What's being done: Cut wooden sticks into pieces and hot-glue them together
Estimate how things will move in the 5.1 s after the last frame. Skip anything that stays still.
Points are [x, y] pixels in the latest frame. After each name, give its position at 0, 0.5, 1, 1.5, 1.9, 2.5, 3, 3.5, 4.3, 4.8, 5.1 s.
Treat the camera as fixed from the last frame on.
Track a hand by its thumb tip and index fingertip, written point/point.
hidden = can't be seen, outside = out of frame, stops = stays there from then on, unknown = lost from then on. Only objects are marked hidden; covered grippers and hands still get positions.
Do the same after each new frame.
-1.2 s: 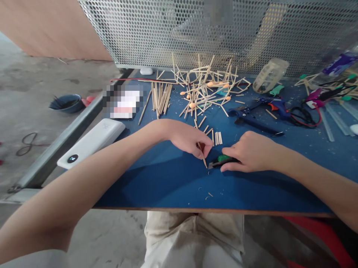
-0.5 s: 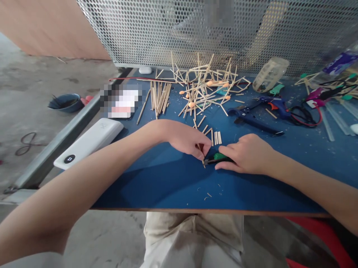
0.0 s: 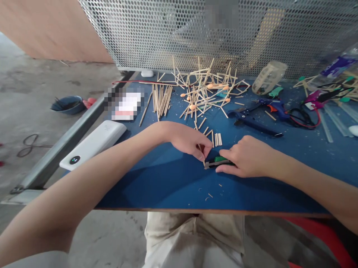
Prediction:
green utility knife: [220, 161] [222, 152] [220, 156] [222, 158] [220, 155] [223, 156] [220, 157] [221, 155] [221, 155] [220, 156] [225, 158]
right hand: [219, 169]/[231, 159] [220, 161]/[226, 148] [218, 163]/[229, 154] [221, 166]/[233, 156] [218, 164]/[227, 153] [221, 166]/[229, 154] [218, 165]/[228, 156] [220, 164]/[228, 152] [220, 166]/[227, 153] [218, 165]/[228, 154] [222, 166]/[235, 158]

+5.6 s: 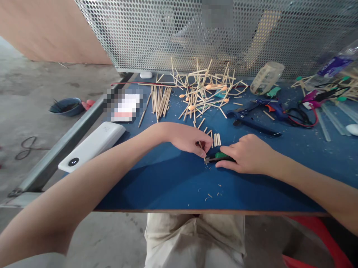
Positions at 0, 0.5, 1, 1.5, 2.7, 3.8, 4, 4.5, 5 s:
green utility knife: [220, 156] [220, 156] [222, 156] [222, 158] [280, 165] hidden hidden hidden hidden
short wooden stick: [202, 152] [203, 152] [203, 152] [203, 153] hidden [204, 134] [205, 135] [205, 129] [210, 126]
short wooden stick: [212, 138] [212, 138] [212, 138] [212, 138] [212, 138] [210, 137] [211, 138] [212, 138] [213, 126]
left hand: [205, 157]/[203, 156] [206, 157]/[203, 155] [207, 156]/[203, 156] [208, 156]/[203, 155] [199, 136]/[197, 136] [207, 127]/[203, 126] [208, 127]/[202, 125] [209, 130]/[205, 125] [214, 133]/[212, 127]
right hand: [219, 165]/[229, 155] [218, 164]/[228, 154] [221, 165]/[228, 153] [221, 167]/[232, 157] [278, 173]/[265, 153] [212, 151]/[214, 137] [213, 152]/[212, 134] [213, 154]/[213, 135] [212, 143]/[216, 121]

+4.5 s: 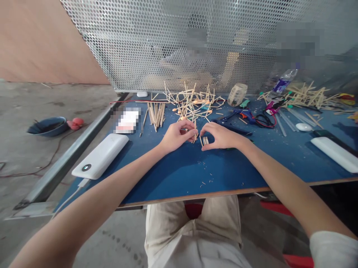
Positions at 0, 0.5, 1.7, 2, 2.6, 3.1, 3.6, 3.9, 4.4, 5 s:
short wooden stick: [195, 132] [199, 129] [197, 124] [196, 126] [196, 128] [195, 128] [200, 142] [203, 142] stops
short wooden stick: [201, 140] [200, 129] [198, 131] [198, 130] [197, 131] [206, 123] [210, 134] [211, 138] [214, 144] [214, 144]
left hand: [198, 132]/[195, 129] [201, 134]/[200, 130] [193, 122]/[193, 121] [194, 124]/[194, 122] [198, 128]/[197, 128] [198, 130]/[195, 125] [201, 137]/[199, 133] [186, 130]/[192, 128] [186, 135]/[190, 131] [181, 153]/[189, 134]
right hand: [203, 151]/[202, 137] [201, 141]/[202, 125] [198, 133]/[198, 139] [197, 135]/[199, 142] [198, 137]/[198, 140] [206, 129]/[209, 134] [208, 137]/[217, 142] [209, 139]/[221, 144] [205, 138]/[208, 137] [202, 149]/[198, 129]

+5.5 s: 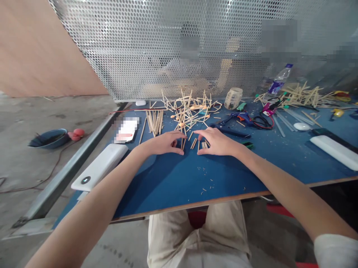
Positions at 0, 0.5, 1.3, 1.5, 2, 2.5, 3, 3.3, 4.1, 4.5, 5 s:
long wooden stick: hidden hidden [152, 110] [152, 110] [152, 110] [154, 110] [155, 109] [166, 109] [184, 127] [178, 127] [187, 127]
left hand: [185, 154]/[188, 140] [189, 154]/[192, 134] [182, 133]/[184, 130] [166, 121]/[166, 121] [181, 132]/[173, 134] [155, 117]/[155, 122] [139, 105]/[140, 117] [152, 104]/[147, 123] [187, 125]/[188, 133] [178, 120]/[178, 133] [192, 141]/[189, 141]
right hand: [198, 155]/[192, 134] [197, 151]/[193, 130] [196, 154]/[192, 137] [195, 154]/[191, 142] [196, 153]/[190, 138] [199, 148]/[194, 131] [200, 142]/[195, 130] [203, 133]/[200, 117] [197, 152]/[205, 158] [199, 144]/[200, 137] [190, 151]/[196, 140]

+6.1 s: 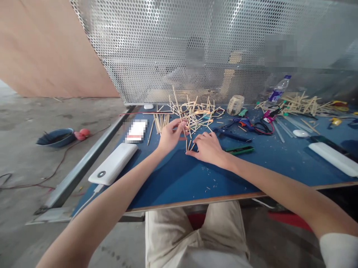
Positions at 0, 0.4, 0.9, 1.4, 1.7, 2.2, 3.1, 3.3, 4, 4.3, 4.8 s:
short wooden stick: [190, 145] [196, 137] [195, 131] [197, 133] [197, 135] [193, 136] [188, 133] [189, 133] [197, 138] [198, 140] [200, 141]
long wooden stick: [180, 113] [184, 117] [191, 112] [199, 119] [199, 116] [193, 115] [187, 110] [189, 111] [199, 116] [202, 120] [203, 121]
blue-handled cutting pliers: [233, 132] [233, 132] [233, 132] [233, 132] [233, 132] [234, 132] [236, 119] [234, 120] [213, 132] [215, 135] [216, 136]
left hand: [186, 123]/[189, 122] [192, 133]/[193, 131] [199, 137]/[200, 134] [201, 141]/[201, 141] [200, 138]/[201, 136] [197, 135]/[198, 135] [193, 131]/[194, 131] [194, 132]/[194, 132] [202, 137]/[202, 138] [204, 139]/[203, 141] [206, 140]/[204, 141]
right hand: [186, 152]/[195, 144] [193, 146]/[194, 130] [197, 138]/[195, 119] [197, 135]/[197, 136] [205, 134]/[202, 128] [240, 142]/[227, 124] [246, 128]/[237, 117] [236, 129]/[228, 124] [218, 138]/[215, 131] [216, 140]/[219, 137] [212, 141]/[218, 138]

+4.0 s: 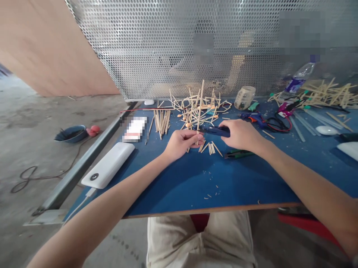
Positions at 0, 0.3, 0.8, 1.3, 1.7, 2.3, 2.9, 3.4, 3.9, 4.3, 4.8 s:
long wooden stick: [200, 112] [204, 117] [205, 118] [204, 118] [204, 119] [204, 121] [202, 122] [203, 122] [207, 107] hidden hidden
blue-handled cutting pliers: [218, 131] [220, 134] [221, 135] [221, 134] [221, 136] [219, 137] [218, 137] [219, 137] [220, 137] [228, 124] [216, 124]
left hand: [203, 137]/[204, 137] [206, 140]/[205, 141] [208, 141]/[207, 141] [208, 141]/[207, 141] [208, 141]/[207, 143] [207, 142]/[206, 144] [207, 142]/[206, 145] [209, 142]/[206, 145] [209, 142]/[206, 145] [205, 139]/[202, 139] [205, 140]/[201, 139]
right hand: [223, 137]/[219, 129] [221, 140]/[225, 137] [216, 141]/[224, 137] [216, 139]/[226, 137] [216, 141]/[225, 138] [217, 141]/[222, 140] [212, 142]/[224, 143] [211, 142]/[225, 143] [210, 142]/[226, 144] [219, 130]/[233, 135] [216, 130]/[218, 127]

